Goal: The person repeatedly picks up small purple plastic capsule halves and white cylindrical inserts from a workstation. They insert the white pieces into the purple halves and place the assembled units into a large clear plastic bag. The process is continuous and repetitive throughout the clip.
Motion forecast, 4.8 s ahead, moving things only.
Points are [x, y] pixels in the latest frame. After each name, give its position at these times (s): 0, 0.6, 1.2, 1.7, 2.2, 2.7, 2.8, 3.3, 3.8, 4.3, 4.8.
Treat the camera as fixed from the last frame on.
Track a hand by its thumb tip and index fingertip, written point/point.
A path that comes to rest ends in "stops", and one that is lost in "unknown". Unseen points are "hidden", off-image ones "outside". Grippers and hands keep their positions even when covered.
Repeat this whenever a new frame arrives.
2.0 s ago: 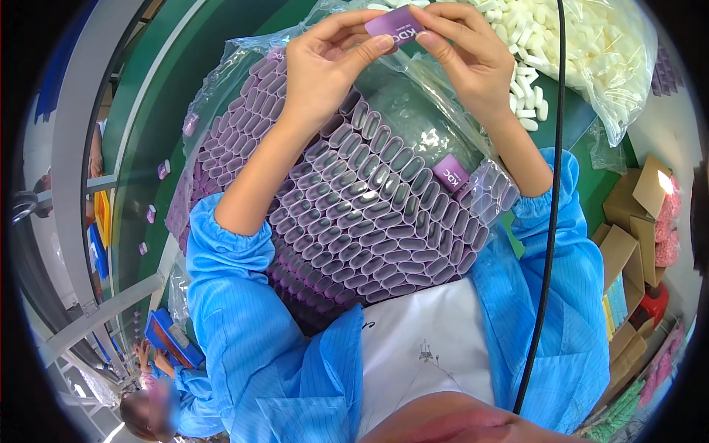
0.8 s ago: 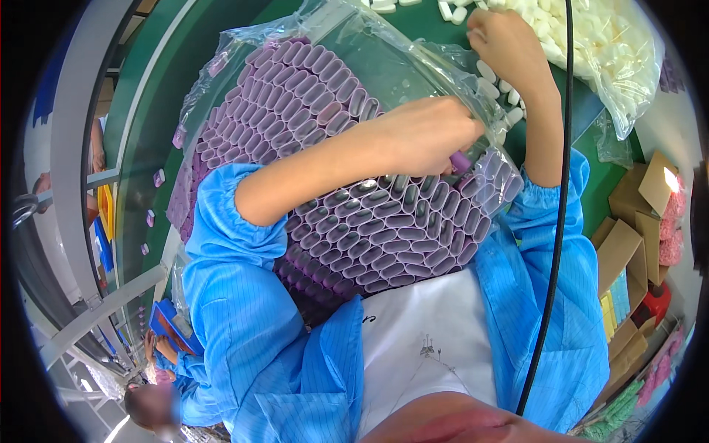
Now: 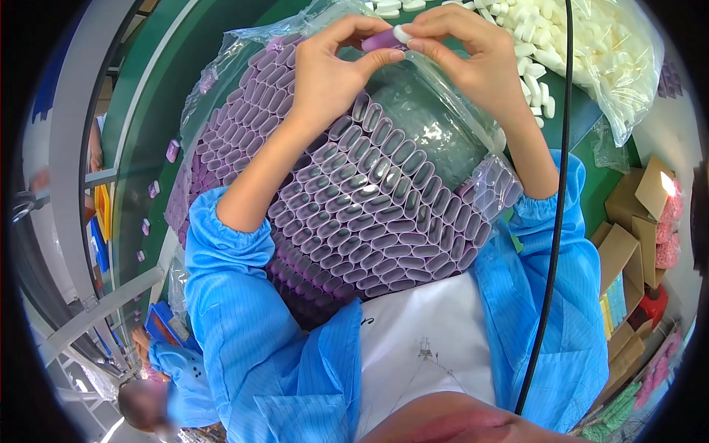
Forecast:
purple plastic shell: [383, 41] [390, 43] [389, 37] [308, 45] [231, 66] stops
purple plastic shell: hidden hidden hidden hidden hidden [476, 158] [467, 129] [406, 34] [403, 31] [397, 30] [239, 2]
white plastic insert: [402, 34] [404, 35] [393, 19] hidden hidden hidden hidden hidden hidden hidden hidden
white plastic insert: hidden hidden hidden hidden hidden [461, 53] [464, 51] [422, 22] [419, 21] [415, 20] hidden
left hand: [401, 56]/[390, 31] [402, 59]/[392, 33] [397, 45]/[389, 22] [232, 38]/[222, 37] [468, 180]/[462, 164] [465, 160]/[469, 139] [449, 131]/[454, 113] [386, 47]/[385, 26] [380, 44]/[380, 21] [370, 35]/[381, 21] [235, 7]/[236, 5]
right hand: [412, 42]/[409, 27] [415, 41]/[412, 28] [418, 39]/[413, 26] [479, 35]/[482, 31] [472, 46]/[472, 40] [466, 54]/[468, 47] [464, 48]/[467, 39] [426, 29]/[423, 23] [427, 31]/[423, 19] [426, 37]/[418, 22] [478, 7]/[473, 2]

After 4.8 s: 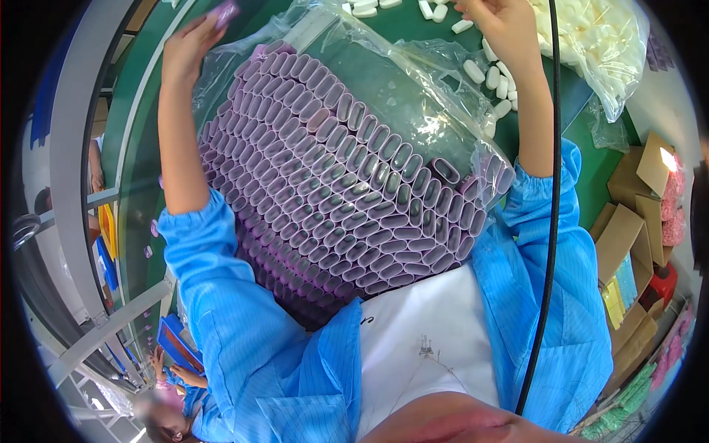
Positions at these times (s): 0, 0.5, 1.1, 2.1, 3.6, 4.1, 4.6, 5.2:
purple plastic shell: [225, 13] [144, 195] stops
purple plastic shell: [444, 171] [444, 171] [436, 85] [383, 27] hidden hidden [189, 91] [189, 91]
purple plastic shell: hidden hidden hidden hidden hidden [284, 43] outside outside
white plastic insert: hidden hidden [446, 12] [406, 14] hidden hidden hidden hidden
white plastic insert: hidden hidden hidden hidden [372, 7] outside outside outside
left hand: [223, 18]/[224, 16] [371, 80]/[373, 55] [414, 91]/[427, 68] [366, 36]/[372, 12] [265, 27]/[262, 18] [283, 36]/[280, 26] [314, 6]/outside [311, 5]/outside
right hand: outside [466, 68]/[475, 55] [444, 6]/outside [421, 27]/[410, 15] [380, 5]/[376, 1] [372, 0]/outside outside outside

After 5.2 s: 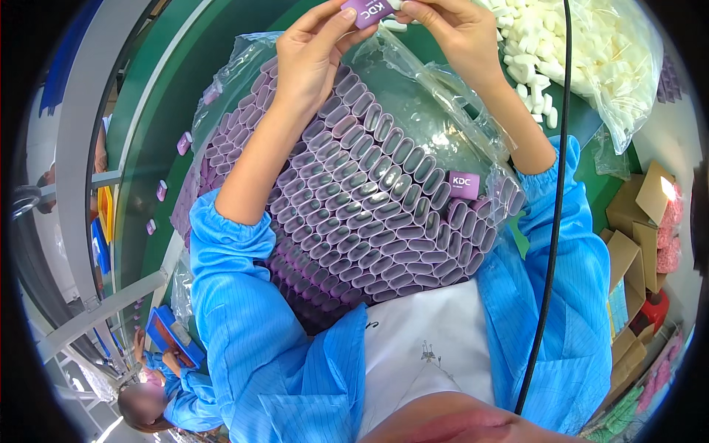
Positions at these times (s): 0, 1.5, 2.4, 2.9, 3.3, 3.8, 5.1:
purple plastic shell: [370, 10] hidden [174, 156] stops
purple plastic shell: hidden hidden [309, 12] [350, 23] [351, 24] [355, 28] [219, 73]
white plastic insert: hidden hidden [388, 15] [366, 18] [370, 15] [368, 15] hidden
left hand: [342, 12]/outside [287, 41]/[299, 33] [301, 28]/[313, 23] [357, 33]/[365, 17] [358, 33]/[357, 10] [355, 34]/[360, 14] [322, 61]/[324, 46]
right hand: [405, 7]/outside [391, 21]/[391, 14] [400, 19]/[402, 13] [373, 24]/[362, 6] [381, 22]/[372, 9] [386, 22]/[379, 14] [424, 16]/[425, 16]

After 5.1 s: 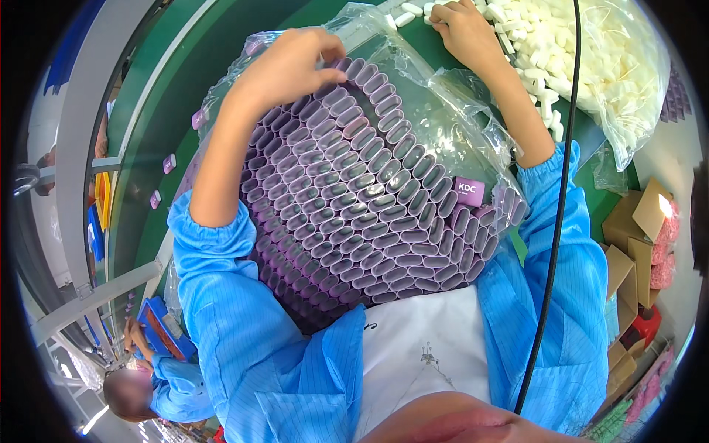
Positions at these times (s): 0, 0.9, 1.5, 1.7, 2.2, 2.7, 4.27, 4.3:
purple plastic shell: [335, 64] [360, 8] [376, 24] [375, 21] [377, 18] [372, 13] hidden hidden
white plastic insert: [430, 13] [392, 9] [393, 14] [390, 12] hidden hidden hidden hidden
left hand: [335, 60]/[338, 45] [340, 14]/outside [369, 31]/[362, 16] [365, 27]/[359, 16] [358, 25]/[356, 15] [344, 15]/outside [328, 40]/[325, 25] [340, 35]/[338, 19]
right hand: [437, 23]/[439, 22] [406, 18]/[405, 11] [402, 21]/[400, 14] [406, 23]/[401, 11] [396, 32]/[391, 3] [406, 21]/outside [413, 20]/[418, 19] [409, 19]/[414, 18]

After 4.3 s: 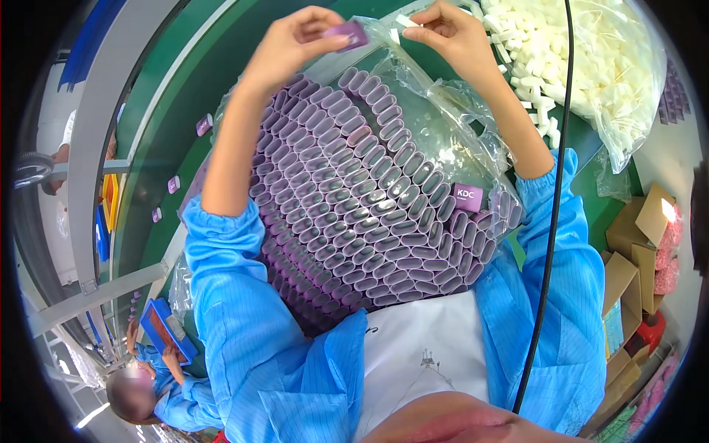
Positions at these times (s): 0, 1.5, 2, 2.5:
purple plastic shell: [346, 35] [372, 43] [347, 18] [252, 58]
white plastic insert: [408, 22] [378, 29] [358, 12] hidden
left hand: [344, 48]/[342, 33] [369, 45]/[371, 28] [334, 24]/[332, 11] [257, 44]/[249, 30]
right hand: [409, 32]/[414, 31] [400, 41]/[393, 28] [410, 30]/[406, 14] [455, 53]/[469, 47]

